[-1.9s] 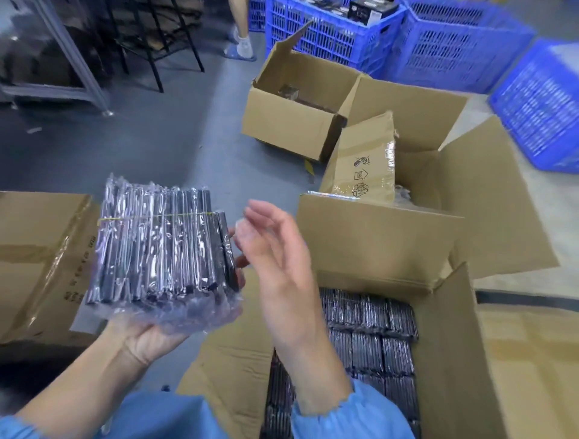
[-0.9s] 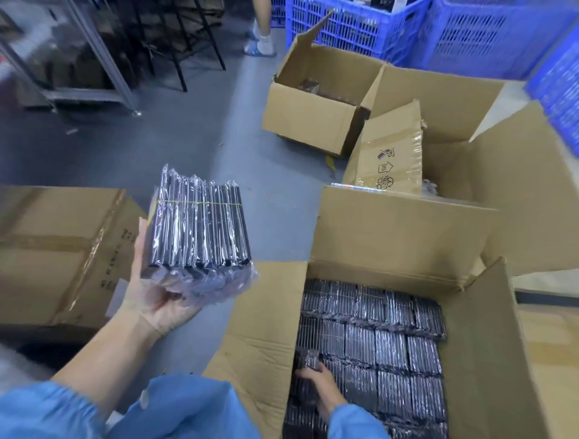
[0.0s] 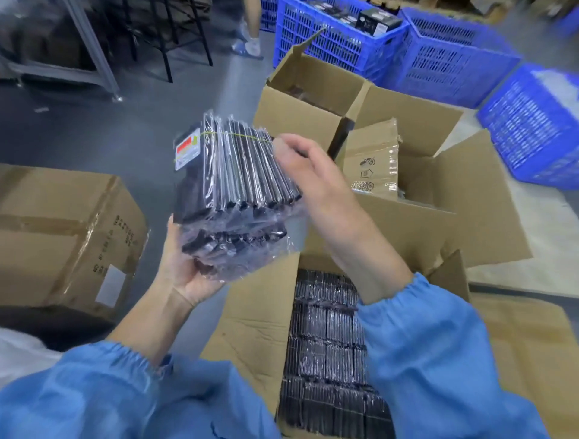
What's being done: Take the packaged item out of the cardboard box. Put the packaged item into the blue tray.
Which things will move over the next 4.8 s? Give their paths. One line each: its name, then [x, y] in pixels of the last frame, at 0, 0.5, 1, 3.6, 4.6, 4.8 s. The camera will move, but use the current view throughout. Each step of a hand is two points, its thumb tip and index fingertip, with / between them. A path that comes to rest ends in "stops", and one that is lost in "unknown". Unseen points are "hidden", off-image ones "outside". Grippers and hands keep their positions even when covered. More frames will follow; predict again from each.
bundle of bagged remotes: [237, 243] [219, 221] [217, 229] hidden outside outside
bundle of bagged remotes: [237, 170] [220, 143] [217, 152] hidden hidden hidden
bundle of bagged remotes: [294, 398] [291, 404] hidden hidden hidden outside
left hand: [214, 205]/[277, 207] [176, 183]/[214, 187] [185, 194]/[229, 187] unknown
right hand: [273, 143]/[271, 139] [286, 410]/[286, 377] [285, 367]/[289, 359] unknown

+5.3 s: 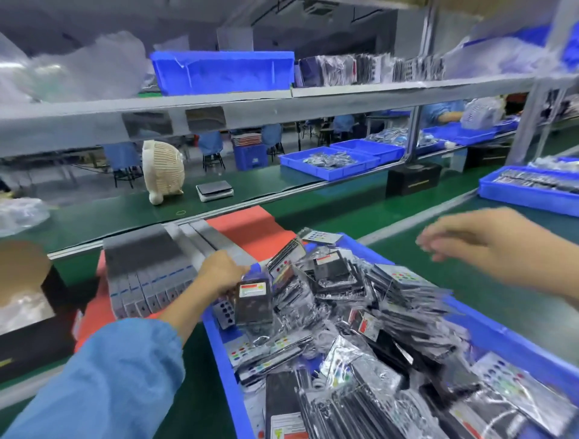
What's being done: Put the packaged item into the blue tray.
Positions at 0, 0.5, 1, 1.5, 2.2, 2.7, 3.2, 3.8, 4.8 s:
blue plastic tray: [371, 353] [358, 347] [364, 361] [364, 361] [364, 361] [364, 361] [364, 361] [378, 346] [402, 335]
black packaging box: [32, 317] [32, 317] [32, 317] [32, 317] [32, 317] [32, 317] [114, 270] outside outside
left hand: [251, 266]/[235, 279] [254, 272]/[249, 282] [305, 251]/[296, 262] [304, 267]/[279, 245] [318, 258]/[311, 239] [310, 212]/[330, 226] [161, 306]/[150, 278] [88, 322]/[72, 297] outside
right hand: [424, 246]/[414, 247] [282, 301]/[273, 272] [324, 272]/[339, 259] [314, 299]/[305, 280] [286, 305]/[291, 297] [307, 356]/[292, 299] [310, 286]/[312, 290] outside/[312, 433] [229, 266]/[220, 255]

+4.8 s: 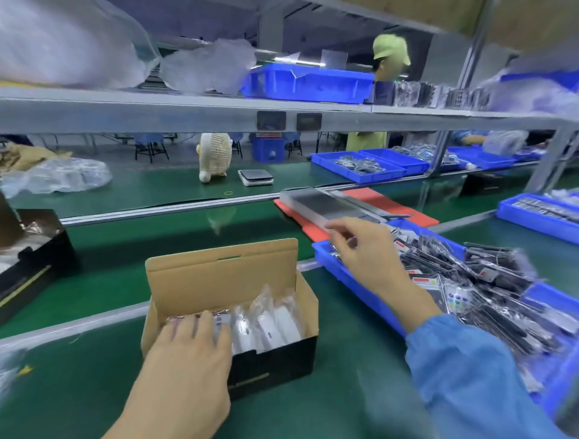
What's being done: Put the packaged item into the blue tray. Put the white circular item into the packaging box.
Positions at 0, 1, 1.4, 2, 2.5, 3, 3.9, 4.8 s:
handful of bagged remotes: [498, 326] [498, 326] [498, 326] [498, 326] hidden hidden [506, 288] [506, 288]

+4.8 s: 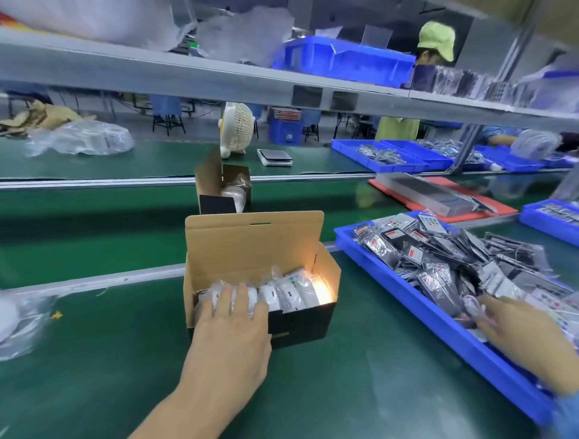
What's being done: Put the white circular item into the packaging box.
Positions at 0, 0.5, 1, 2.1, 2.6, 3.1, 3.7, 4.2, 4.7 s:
black packaging box: [261, 288] [267, 285] [255, 283] [222, 285] [311, 277] [252, 300] [245, 302] [245, 275] [245, 275]
black packaging box: [223, 188] [223, 188] [223, 188] [252, 192] [52, 276] [43, 315] stops
bagged white round puck light: [315, 290] [315, 290] [315, 290] [315, 290] [315, 290] [302, 292] [290, 279] [294, 247] [309, 256]
coiled white USB cable: [473, 308] [426, 235] [185, 287] [194, 305] stops
left hand: [246, 364]/[240, 325] [255, 363]/[246, 323] [162, 282]/[155, 260] [150, 307]/[148, 250] [254, 284]/[253, 251] [196, 303]/[186, 258] [191, 299]/[179, 259] [297, 233]/[307, 227] [295, 239]/[310, 229]
right hand: [471, 315]/[477, 313] [426, 225]/[418, 228] [184, 281]/[187, 283] [248, 202]/[252, 192] [141, 275]/[143, 272] [299, 278]/[298, 285] [303, 282]/[280, 267] [312, 261]/[322, 229] [309, 273]/[321, 251]

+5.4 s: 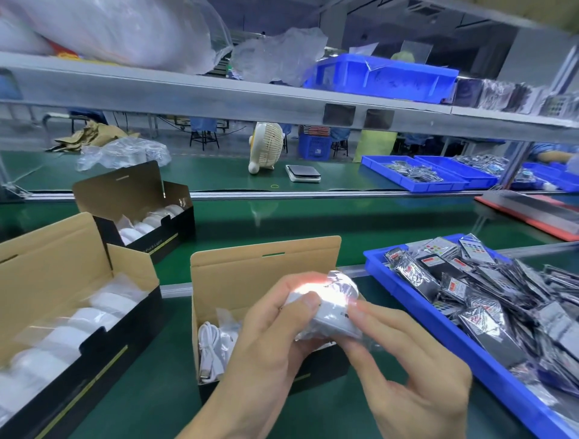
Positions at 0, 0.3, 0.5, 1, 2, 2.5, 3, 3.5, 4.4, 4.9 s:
black packaging box: [262, 317] [262, 317] [262, 317] [277, 322] [285, 357] [278, 344] [270, 339] [273, 339] [247, 301] [309, 209]
black packaging box: [140, 215] [140, 215] [140, 215] [140, 215] [140, 215] [140, 215] [140, 215] [140, 215] [287, 208] [339, 259]
bagged white round puck light: [326, 306] [324, 299] [331, 289] [327, 315] [347, 343] hidden hidden hidden hidden hidden
left hand: [321, 299]/[341, 286] [313, 281]/[317, 263] [251, 286]/[258, 265] outside/[252, 374] [236, 335]/[250, 333] [233, 353]/[251, 343] [234, 349]/[245, 331] [229, 355]/[241, 340] [248, 360]/[243, 315] [286, 204]/[273, 183]
right hand: [341, 325]/[352, 303] [346, 310]/[349, 290] [350, 308]/[346, 298] [307, 334]/[335, 333] [353, 316]/[334, 314] [339, 340]/[331, 328] [293, 347]/[293, 333] [288, 351]/[291, 353] [274, 230]/[281, 209] [319, 259]/[313, 244]

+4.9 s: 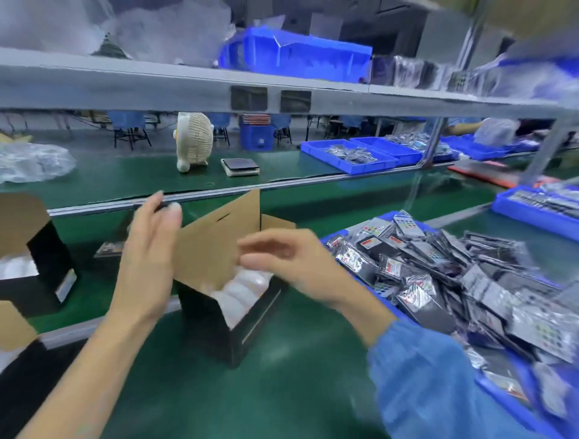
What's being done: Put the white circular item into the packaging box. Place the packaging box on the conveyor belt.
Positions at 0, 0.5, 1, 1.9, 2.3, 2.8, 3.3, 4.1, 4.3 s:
black packaging box: [235, 282] [224, 319] [217, 315] [215, 307] [199, 306] [203, 300] [211, 301] [231, 293] [217, 297]
coiled white USB cable: [550, 387] [550, 387] [550, 387] [550, 387] [550, 387] [550, 387] [525, 352] [159, 286] [146, 323]
small bagged remote control: [394, 269] [367, 252] [170, 318] hidden hidden hidden hidden hidden hidden
small bagged remote control: hidden hidden hidden [362, 225] [221, 307] [244, 297] hidden hidden hidden
left hand: [192, 211]/[176, 187] [147, 313]/[152, 262] outside/[172, 398] [255, 361]/[246, 292] [254, 362]/[221, 327] [241, 359]/[232, 302] [260, 344]/[252, 285] [207, 400]/[205, 360] [223, 382]/[212, 363]
right hand: [243, 268]/[235, 251] [369, 251]/[371, 250] [202, 300]/[189, 295] [367, 230]/[362, 219] [242, 287]/[236, 286] [514, 332]/[503, 324] [551, 368]/[539, 340] [158, 285]/[166, 276] [122, 346]/[170, 344]

